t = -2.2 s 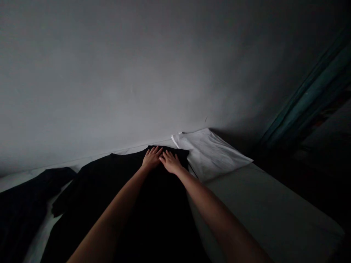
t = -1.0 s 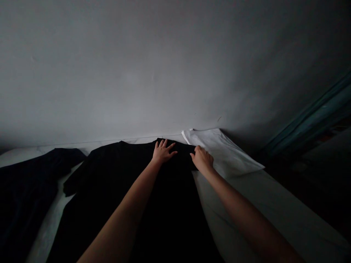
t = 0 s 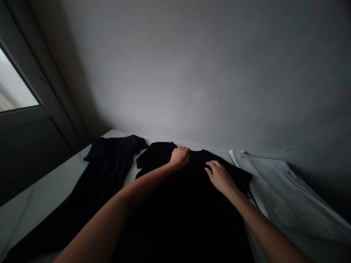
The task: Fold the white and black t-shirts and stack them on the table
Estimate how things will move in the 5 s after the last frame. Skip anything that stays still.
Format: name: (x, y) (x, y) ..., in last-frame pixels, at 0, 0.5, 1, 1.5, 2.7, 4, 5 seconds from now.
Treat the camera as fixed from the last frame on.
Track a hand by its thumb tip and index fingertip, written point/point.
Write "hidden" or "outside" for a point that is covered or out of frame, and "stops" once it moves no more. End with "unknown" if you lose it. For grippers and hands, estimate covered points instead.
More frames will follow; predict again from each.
black t-shirt: (184, 208) (181, 201) (181, 202) (179, 205) (180, 204) (180, 200) (178, 201)
dark navy garment: (99, 183) (99, 183) (99, 183) (99, 183) (94, 179) (88, 159) (88, 159)
left hand: (189, 153)/(190, 151) (153, 149)/(151, 145) (153, 147)/(149, 145) (144, 147)/(142, 142) (124, 152)/(131, 148) (138, 161)/(133, 163) (140, 159)/(137, 156)
right hand: (206, 168)/(203, 163) (164, 150)/(166, 145) (168, 148)/(168, 143) (167, 148)/(168, 143) (167, 149)/(168, 144) (139, 148)/(137, 147) (151, 149)/(149, 146)

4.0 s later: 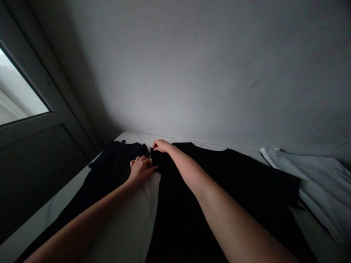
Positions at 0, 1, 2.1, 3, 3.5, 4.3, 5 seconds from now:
black t-shirt: (208, 208) (207, 210) (204, 208) (205, 205) (206, 218) (213, 210) (215, 215)
left hand: (156, 166)/(151, 168) (158, 163)/(154, 160) (188, 148)/(188, 141) (184, 139)/(183, 137) (182, 151)/(182, 147) outside/(181, 254) outside
right hand: (154, 150)/(152, 149) (169, 151)/(166, 148) (235, 158)/(236, 151) (235, 149)/(233, 148) (248, 165)/(248, 158) outside outside

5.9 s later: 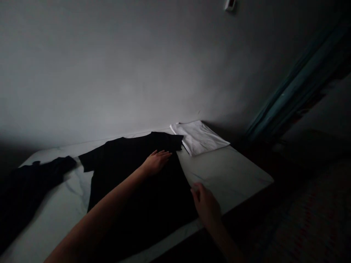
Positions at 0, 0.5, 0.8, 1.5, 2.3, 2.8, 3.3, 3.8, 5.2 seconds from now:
black t-shirt: (137, 183) (137, 183) (138, 184) (147, 183) (139, 188) (145, 181) (145, 180) (151, 179) (152, 181)
left hand: (166, 160)/(171, 154) (176, 147)/(179, 144) (176, 147)/(177, 143) (85, 245)/(80, 232) (80, 262)/(79, 260) (105, 178)/(103, 169) (93, 201)/(90, 203) (108, 205)/(115, 197) (118, 210)/(123, 199)
right hand: (193, 187)/(193, 184) (201, 201)/(191, 191) (203, 204)/(193, 192) (162, 156)/(165, 149) (97, 172)/(92, 170) (75, 165)/(83, 159) (87, 158)/(85, 156) (120, 139)/(116, 139) (131, 151)/(131, 145)

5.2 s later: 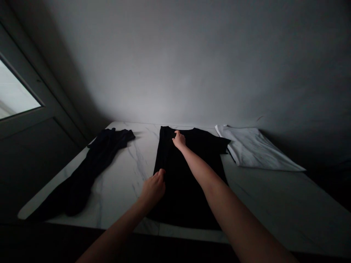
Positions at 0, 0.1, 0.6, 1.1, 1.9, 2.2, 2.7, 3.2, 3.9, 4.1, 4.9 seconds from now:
black t-shirt: (189, 172) (190, 171) (189, 171) (193, 171) (190, 171) (186, 175) (183, 167) stops
left hand: (161, 182)/(164, 175) (160, 182)/(165, 175) (158, 193)/(163, 182) (157, 206)/(163, 202) (152, 176)/(157, 177) (166, 138)/(170, 135) (165, 127)/(161, 125) (165, 125)/(163, 123) (174, 137)/(174, 131) (175, 137)/(174, 131) (177, 141)/(174, 131)
right hand: (174, 138)/(174, 133) (175, 136)/(174, 132) (174, 141)/(171, 138) (163, 200)/(158, 198) (159, 190)/(155, 181) (152, 198)/(148, 180) (172, 132)/(177, 129) (182, 134)/(179, 132) (176, 145)/(173, 145) (177, 146)/(174, 146) (182, 133)/(180, 132)

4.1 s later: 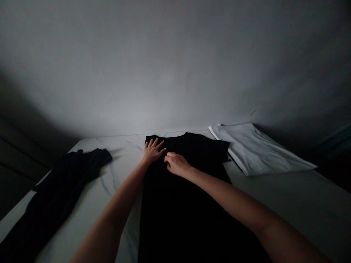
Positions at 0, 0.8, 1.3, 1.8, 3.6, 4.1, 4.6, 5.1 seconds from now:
black t-shirt: (186, 194) (183, 189) (178, 183) (184, 188) (178, 197) (179, 195) (175, 188) (174, 186)
left hand: (165, 150)/(163, 141) (168, 154)/(163, 141) (157, 147)/(160, 141) (169, 140)/(166, 139) (180, 138)/(177, 138) (179, 141)/(173, 134) (189, 135)/(185, 133) (187, 134)/(184, 132)
right hand: (169, 163)/(165, 163) (173, 143)/(171, 141) (156, 150)/(163, 138) (213, 164)/(212, 159) (219, 208)/(209, 198) (205, 186)/(208, 184) (204, 188)/(198, 180) (203, 185)/(199, 182)

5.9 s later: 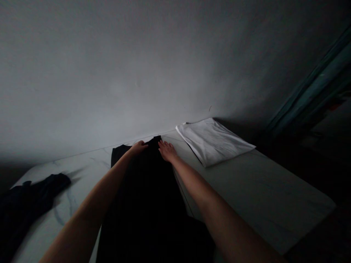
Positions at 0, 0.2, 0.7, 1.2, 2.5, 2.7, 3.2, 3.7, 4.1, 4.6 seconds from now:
black t-shirt: (145, 201) (145, 202) (144, 199) (145, 205) (143, 212) (142, 212) (142, 217) (144, 219) (141, 212) (146, 199)
left hand: (148, 147)/(145, 149) (145, 150)/(143, 149) (144, 152)/(141, 151) (143, 154)/(136, 150) (170, 203)/(179, 207) (174, 220)/(175, 212) outside (173, 196)/(178, 191) (169, 175)/(170, 163) (134, 155)/(136, 152)
right hand: (159, 149)/(158, 143) (159, 149)/(158, 143) (156, 145)/(156, 139) (157, 154)/(156, 150) (179, 222)/(185, 214) (188, 238)/(190, 226) outside/(186, 262) (174, 221)/(171, 207) outside/(166, 253) (146, 156)/(143, 150)

